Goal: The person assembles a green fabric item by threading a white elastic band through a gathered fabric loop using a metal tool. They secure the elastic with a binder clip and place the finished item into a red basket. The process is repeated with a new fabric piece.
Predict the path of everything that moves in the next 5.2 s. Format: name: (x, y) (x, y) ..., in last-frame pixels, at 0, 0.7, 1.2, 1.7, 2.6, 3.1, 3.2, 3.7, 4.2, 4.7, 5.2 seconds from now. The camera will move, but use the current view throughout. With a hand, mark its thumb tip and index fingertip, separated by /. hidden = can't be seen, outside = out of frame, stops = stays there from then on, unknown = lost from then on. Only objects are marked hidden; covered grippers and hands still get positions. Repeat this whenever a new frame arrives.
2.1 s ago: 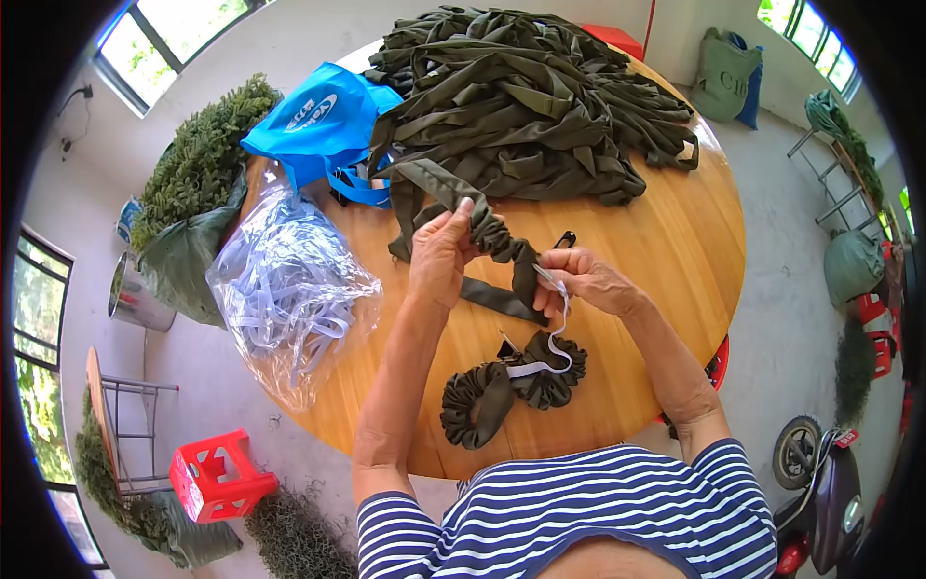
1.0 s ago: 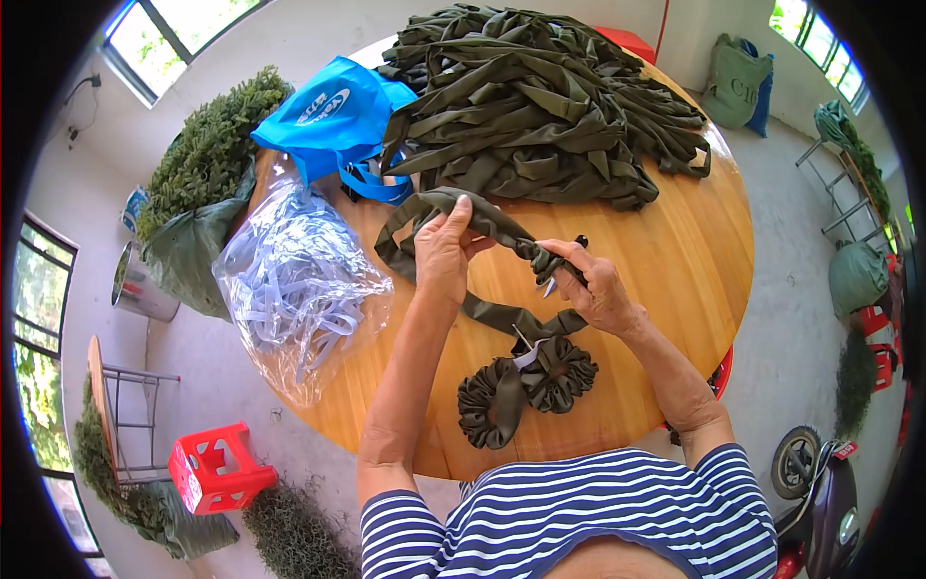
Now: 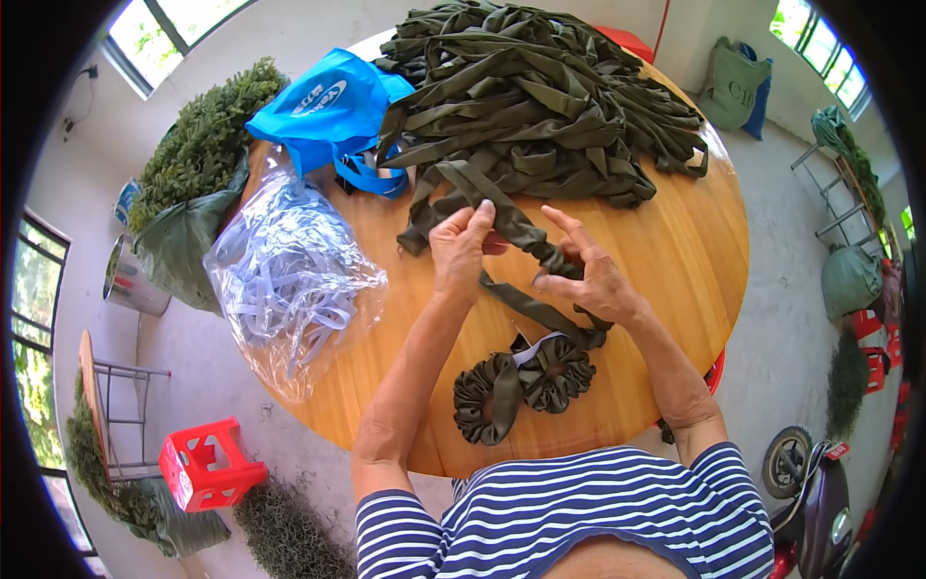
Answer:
olive green fabric tube: (521, 232) (513, 236) (515, 245) (553, 242) (557, 257) (559, 268) (561, 268) (569, 252) (563, 272) (595, 252) (575, 291)
white elastic band: (532, 349) (533, 349) (511, 335) (520, 331) (523, 332) (530, 310) (529, 313) (529, 315) (529, 296) (530, 309) hidden
left hand: (485, 204)/(495, 216) (472, 188)/(493, 203) (465, 194)/(482, 214) (536, 220)/(547, 239) (540, 243)/(543, 228) (500, 216)/(505, 191) (515, 227)/(512, 201) (543, 256)/(561, 241) (524, 230)/(529, 204) (536, 234)/(572, 241) (520, 275)/(515, 234)
right hand: (544, 279)/(545, 215) (555, 266)/(545, 241) (547, 285)/(550, 280) (563, 269)/(553, 221) (560, 276)/(550, 229) (582, 268)/(558, 245) (578, 270)/(555, 243) (577, 263)/(563, 235) (570, 268)/(559, 251) (585, 254)/(579, 233) (567, 295)/(558, 272)

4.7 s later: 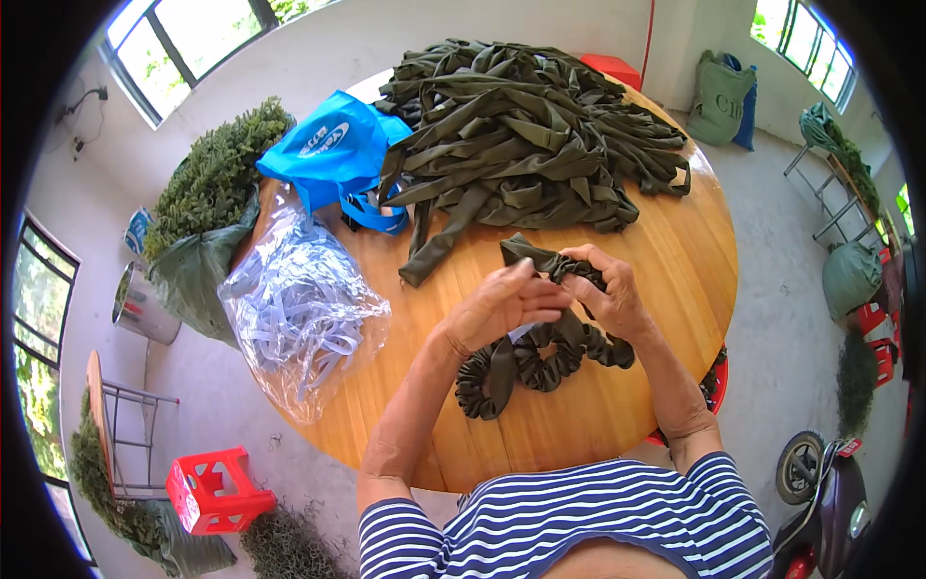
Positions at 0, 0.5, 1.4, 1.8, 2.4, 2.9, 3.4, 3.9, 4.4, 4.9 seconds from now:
olive green fabric tube: (576, 275) (559, 313) (531, 373) (533, 366) (515, 357) (529, 377) (537, 375) (536, 381) (536, 377) (547, 380)
left hand: (520, 262)/(555, 267) (507, 301)/(503, 264) (507, 366)/(504, 319) (503, 350)/(524, 330) (473, 336)/(493, 328) (479, 346)/(480, 318) (506, 355)/(519, 334) (489, 359)/(480, 322) (521, 361)/(521, 334) (505, 364)/(498, 327)
right hand: (567, 278)/(561, 259) (551, 315)/(542, 296) (552, 396)/(537, 364) (536, 383)/(538, 352) (531, 377)/(526, 339) (559, 388)/(539, 370) (546, 381)/(526, 347) (559, 385)/(540, 367) (547, 371)/(529, 349) (562, 386)/(551, 366)

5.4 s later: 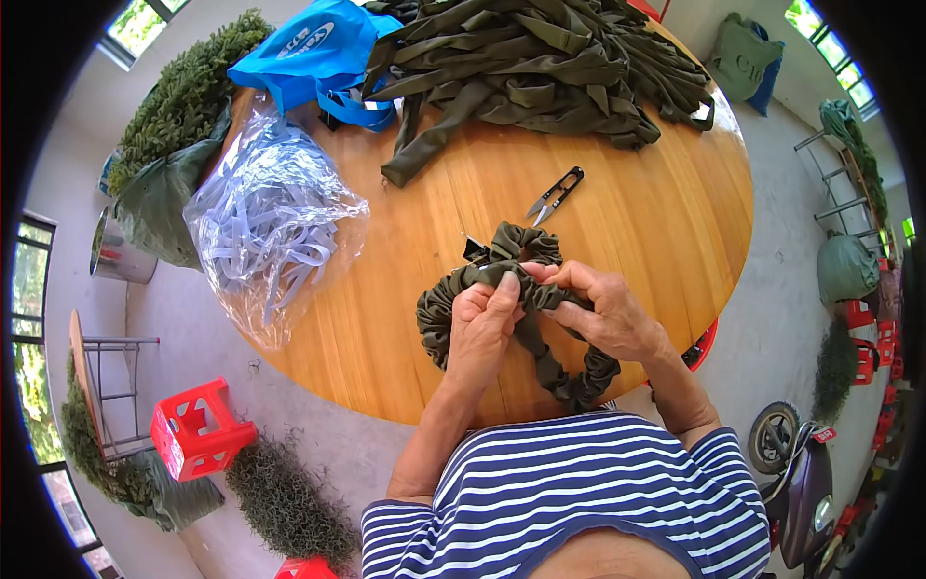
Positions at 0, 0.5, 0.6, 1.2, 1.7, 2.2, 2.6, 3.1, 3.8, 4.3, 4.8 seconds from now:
olive green fabric tube: (547, 304) (545, 301) (547, 277) (535, 305) (534, 309) (523, 312) (517, 311) (542, 304) (534, 307) (533, 289) (547, 298)
white elastic band: hidden hidden hidden (438, 259) (439, 264) (439, 263) (440, 265) (470, 272) (456, 274) (473, 274) (483, 274)
left hand: (509, 275)/(530, 264) (483, 265)/(508, 263) (474, 265)/(533, 265) (479, 281)/(483, 242) (479, 294)/(481, 244) (490, 299)/(481, 245) (495, 303)/(475, 243) (512, 303)/(516, 251) (481, 282)/(506, 276) (496, 284)/(530, 278) (521, 294)/(544, 288)
right hand: (551, 309)/(546, 293) (544, 303)/(533, 267) (555, 293)/(543, 262) (562, 316)/(549, 294) (563, 319)/(550, 301) (570, 332)/(541, 295) (569, 336)/(534, 302) (554, 311)/(540, 283) (554, 311)/(550, 302) (553, 290)/(533, 267) (552, 298)/(533, 279)

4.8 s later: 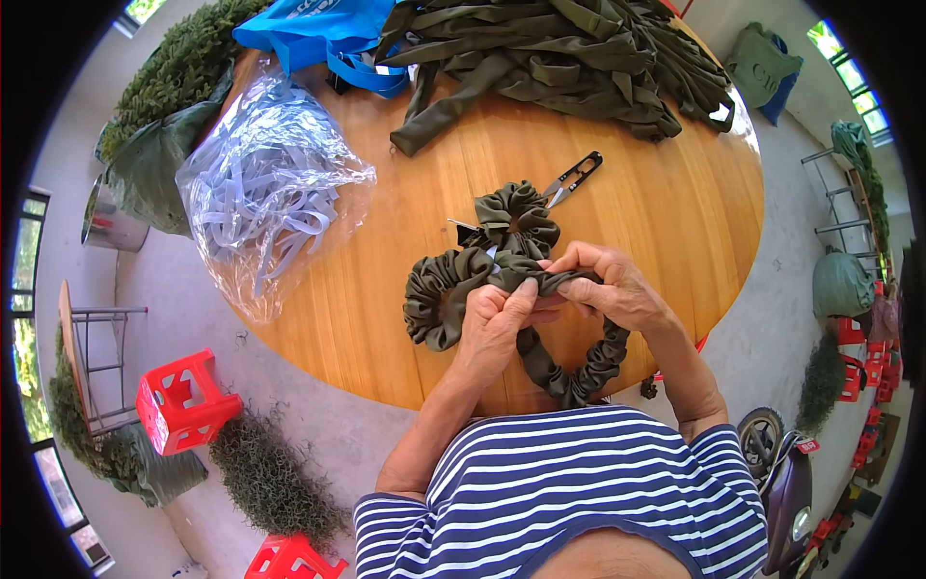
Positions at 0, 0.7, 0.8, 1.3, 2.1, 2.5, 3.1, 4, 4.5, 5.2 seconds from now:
olive green fabric tube: (557, 284) (561, 295) (560, 301) (544, 317) (517, 264) (520, 258) (519, 208) (548, 69) (529, 50) (495, 147)
white elastic band: (492, 253) (515, 254) (512, 251) hidden hidden hidden hidden hidden hidden hidden
thin metal threading rod: hidden hidden hidden (492, 206) (552, 145) (577, 142) hidden hidden hidden hidden
left hand: (532, 278)/(554, 274) (535, 281)/(565, 286) (528, 271)/(559, 278) (528, 271)/(553, 268) (521, 291)/(523, 276) (524, 314)/(483, 218) (511, 203)/(479, 144) (561, 76)/(560, 88) (559, 91)/(559, 89) (516, 166)/(520, 150)
right hand: (563, 285)/(543, 263) (558, 288)/(547, 248) (546, 292)/(544, 249) (539, 319)/(555, 323) (547, 135)/(538, 166) (577, 124)/(564, 154) (585, 181)/(583, 132) (549, 64)/(546, 38) (564, 43)/(540, 20) (581, 184)/(586, 173)

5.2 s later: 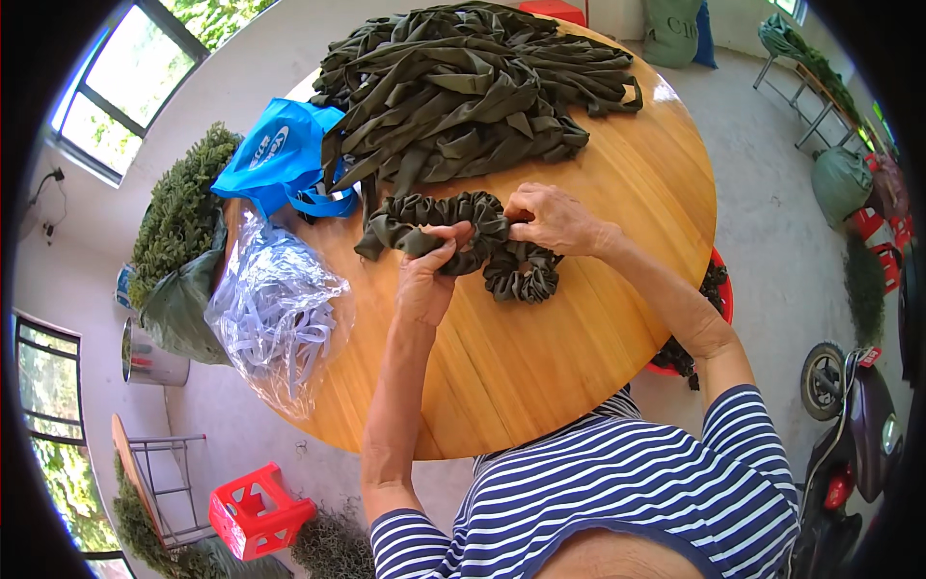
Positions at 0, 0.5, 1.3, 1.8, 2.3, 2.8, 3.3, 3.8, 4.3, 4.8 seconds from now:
olive green fabric tube: (431, 232) (362, 302) (486, 312) (489, 311) (500, 313) (508, 317) (515, 322) (512, 335) (501, 365) (490, 362)
thin metal threading rod: hidden hidden (534, 283) (556, 272) (596, 255) (594, 256) (599, 259) (598, 259) (583, 271) (559, 282)
left hand: (450, 241)/(450, 226) (459, 280)/(451, 251) (479, 322)/(470, 301) (454, 339)/(453, 328) (487, 340)/(480, 324) (493, 342)/(488, 324) (497, 346)/(490, 344) (491, 362)/(489, 344) (493, 353)/(490, 345) (493, 331)/(491, 331)
right hand: (513, 230)/(516, 219) (489, 264)/(491, 250) (562, 276)/(570, 278) (554, 285)/(556, 285) (557, 279)/(563, 279) (555, 289)/(562, 287) (560, 292)/(567, 290) (567, 295)/(574, 287) (577, 279)/(582, 273) (513, 317)/(504, 308)

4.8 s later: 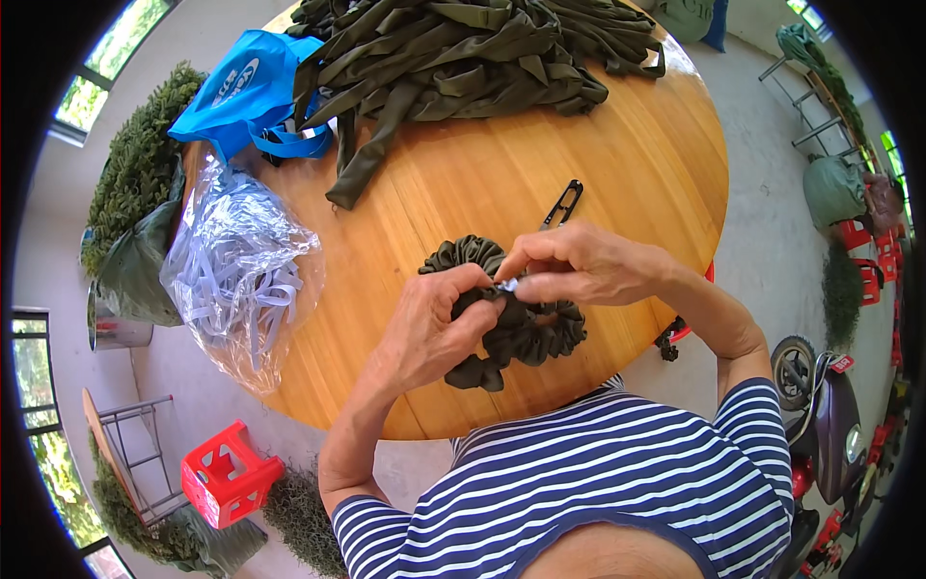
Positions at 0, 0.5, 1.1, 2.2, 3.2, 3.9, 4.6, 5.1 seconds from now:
olive green fabric tube: (489, 340) (481, 349) (472, 370) (427, 409) (436, 412) (452, 408) (459, 399) (479, 389)
olive green scrunchie: (550, 330) (550, 330) (550, 330) (550, 318) (528, 277) stops
white elastic band: (508, 285) (474, 297) (467, 312) (477, 330) (456, 346) (467, 346) stops
thin metal threading rod: (579, 256) (572, 228) (530, 220) (492, 257) (469, 253) (471, 260) (466, 352) (453, 350)
left hand: (495, 304)/(490, 303) (471, 331)/(476, 319) (469, 327)/(470, 332) (429, 375)/(432, 367) (427, 367)/(436, 362) (438, 364)/(447, 370) (440, 358)/(454, 354) (469, 362)/(468, 355)
right hand: (523, 293)/(510, 279) (496, 285)/(496, 279) (481, 306)/(483, 296) (527, 273)/(512, 271) (469, 344)/(448, 355) (484, 348)/(483, 344) (477, 354)/(492, 359) (472, 356)/(482, 360)

